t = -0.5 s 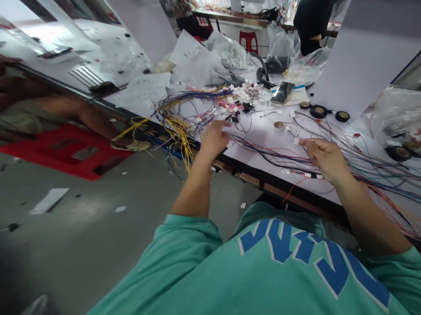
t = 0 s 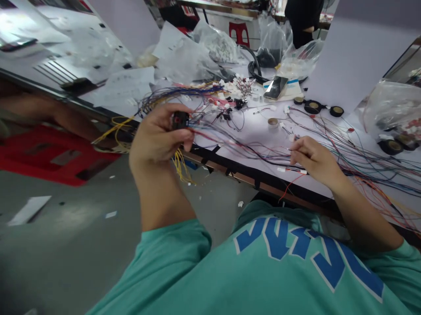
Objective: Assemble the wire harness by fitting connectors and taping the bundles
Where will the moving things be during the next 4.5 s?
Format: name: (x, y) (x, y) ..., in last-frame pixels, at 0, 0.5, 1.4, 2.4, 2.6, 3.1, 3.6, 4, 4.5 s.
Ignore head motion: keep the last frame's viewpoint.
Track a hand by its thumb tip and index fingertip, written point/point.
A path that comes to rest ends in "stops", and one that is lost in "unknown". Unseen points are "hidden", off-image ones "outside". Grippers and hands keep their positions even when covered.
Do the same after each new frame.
multicolored wire harness with black connector: (240, 145) (278, 175) (284, 178) (285, 179) (269, 151) (253, 146) (251, 152) stops
single thin dark wire: (291, 157) (301, 196) (300, 200) (297, 200) (286, 186) (315, 141) (340, 151) (338, 130) (331, 136)
left hand: (198, 132)/(195, 115) (268, 162)/(276, 149) (273, 166)/(283, 154) (280, 170)/(287, 158) (246, 124)/(251, 119) (201, 112)/(214, 108) (196, 130)/(212, 123) (197, 130)/(211, 125) (202, 127)/(213, 125)
right hand: (291, 154)/(290, 154) (292, 165)/(287, 173) (291, 166)/(288, 174) (282, 164)/(281, 171) (295, 156)/(294, 162) (394, 165)/(389, 165) outside outside/(419, 127) (373, 133)/(372, 130)

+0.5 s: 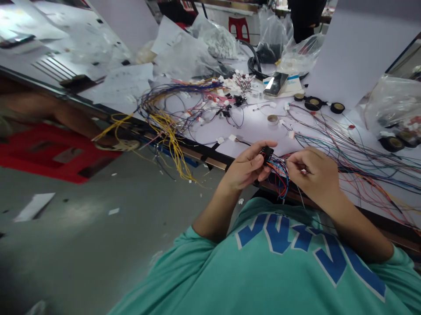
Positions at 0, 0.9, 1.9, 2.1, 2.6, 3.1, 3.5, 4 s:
multicolored wire harness with black connector: (278, 171) (283, 175) (283, 176) (269, 147) (254, 142) (252, 149) stops
single thin dark wire: (300, 192) (299, 196) (296, 197) (286, 182) (316, 139) (340, 149) (340, 127) (332, 133)
left hand: (267, 158)/(276, 145) (272, 162)/(282, 151) (280, 166)/(286, 154) (246, 119)/(251, 115) (201, 108)/(213, 103) (196, 126)/(211, 119) (197, 126)/(211, 121) (202, 124)/(213, 121)
right hand: (292, 161)/(287, 169) (291, 162)/(287, 170) (282, 161)/(281, 168) (295, 152)/(294, 159) (396, 163)/(390, 163) outside outside (375, 130)/(374, 127)

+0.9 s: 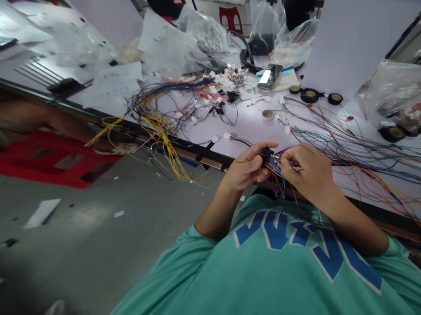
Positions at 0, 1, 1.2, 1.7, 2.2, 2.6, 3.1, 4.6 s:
multicolored wire harness with black connector: (276, 171) (277, 173) (261, 144) (248, 139) (248, 146) (250, 147) (249, 145) (253, 147)
single thin dark wire: (295, 192) (292, 193) (281, 179) (313, 132) (338, 141) (337, 119) (330, 125) (306, 122)
left hand: (264, 159)/(276, 146) (272, 163)/(280, 150) (233, 114)/(240, 110) (190, 106)/(202, 100) (187, 125)/(201, 116) (188, 125)/(201, 118) (193, 122)/(203, 119) (187, 124)/(200, 121)
right hand: (285, 158)/(282, 167) (276, 157)/(276, 164) (290, 147)/(289, 154) (396, 153)/(390, 154) outside outside (374, 120)/(373, 117) (325, 134)/(321, 134)

